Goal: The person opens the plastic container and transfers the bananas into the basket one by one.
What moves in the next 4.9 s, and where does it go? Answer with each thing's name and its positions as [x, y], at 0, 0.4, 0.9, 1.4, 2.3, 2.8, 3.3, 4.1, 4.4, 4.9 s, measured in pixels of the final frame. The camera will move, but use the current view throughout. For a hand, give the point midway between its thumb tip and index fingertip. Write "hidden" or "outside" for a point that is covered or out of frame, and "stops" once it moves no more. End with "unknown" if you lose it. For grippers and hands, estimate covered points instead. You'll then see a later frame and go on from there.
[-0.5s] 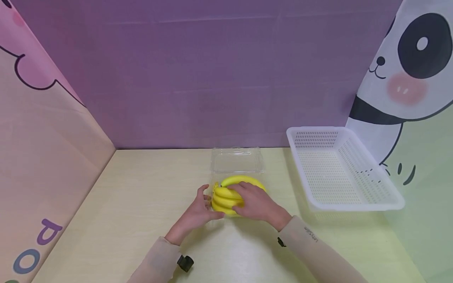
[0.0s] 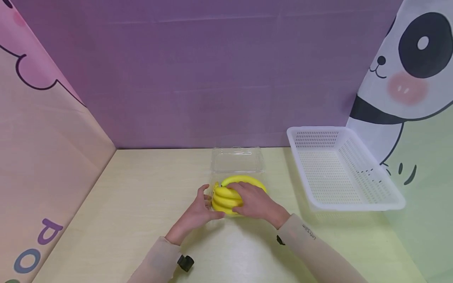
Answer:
bunch of three yellow bananas: [234, 201] [234, 201] [235, 199] [235, 197] [236, 191] [240, 187] [243, 185] [250, 178] [254, 173] [259, 169]
right hand: [224, 197] [225, 196] [226, 193] [226, 191] [230, 184] [234, 180] [237, 178] [247, 170] [251, 167] [255, 163]

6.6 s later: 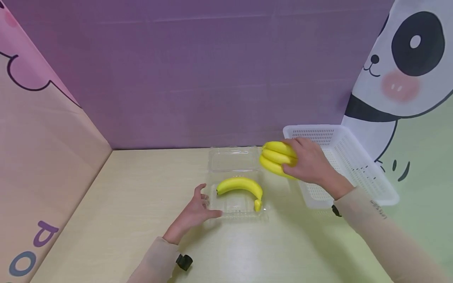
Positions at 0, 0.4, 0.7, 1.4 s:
bunch of three yellow bananas: [282, 160] [289, 157] [294, 156] [304, 154]
right hand: [276, 153] [284, 150] [288, 149] [297, 147]

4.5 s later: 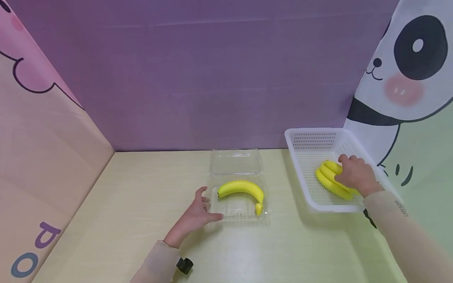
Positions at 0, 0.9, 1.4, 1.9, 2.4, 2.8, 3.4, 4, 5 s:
right hand: [328, 170] [318, 162] [308, 158] [297, 158] [287, 162] [278, 169] [267, 176] [257, 183] [241, 184]

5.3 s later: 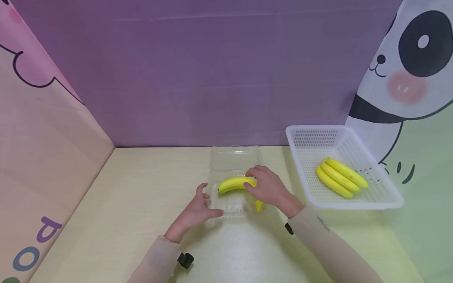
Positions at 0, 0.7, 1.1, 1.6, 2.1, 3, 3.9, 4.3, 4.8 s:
single yellow banana: [243, 182] [243, 183] [243, 183] [241, 188] [239, 191] [238, 192] [238, 192] [239, 190] [239, 188]
right hand: [240, 180] [234, 181] [232, 182] [227, 187] [223, 191] [222, 193] [222, 193] [223, 191] [224, 188]

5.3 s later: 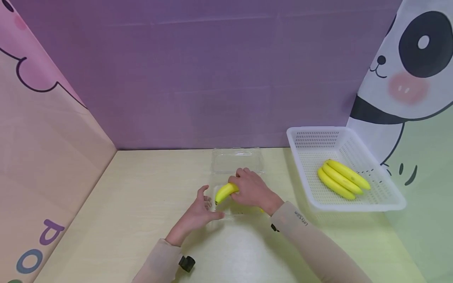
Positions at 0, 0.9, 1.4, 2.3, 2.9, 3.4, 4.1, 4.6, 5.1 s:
single yellow banana: [241, 188] [241, 184] [244, 181] [251, 176] [261, 174] [268, 172] [284, 165] [295, 162] [306, 160]
right hand: [226, 189] [227, 185] [231, 182] [238, 178] [247, 175] [254, 174] [269, 166] [279, 162] [291, 160]

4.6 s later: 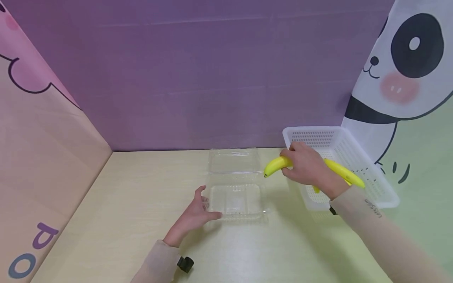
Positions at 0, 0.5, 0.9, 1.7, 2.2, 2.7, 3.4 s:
single yellow banana: [291, 162] [302, 159] [311, 157] [325, 156] [331, 158] [329, 164] [322, 175]
right hand: [276, 162] [287, 160] [295, 158] [308, 157] [316, 159] [313, 165] [308, 170]

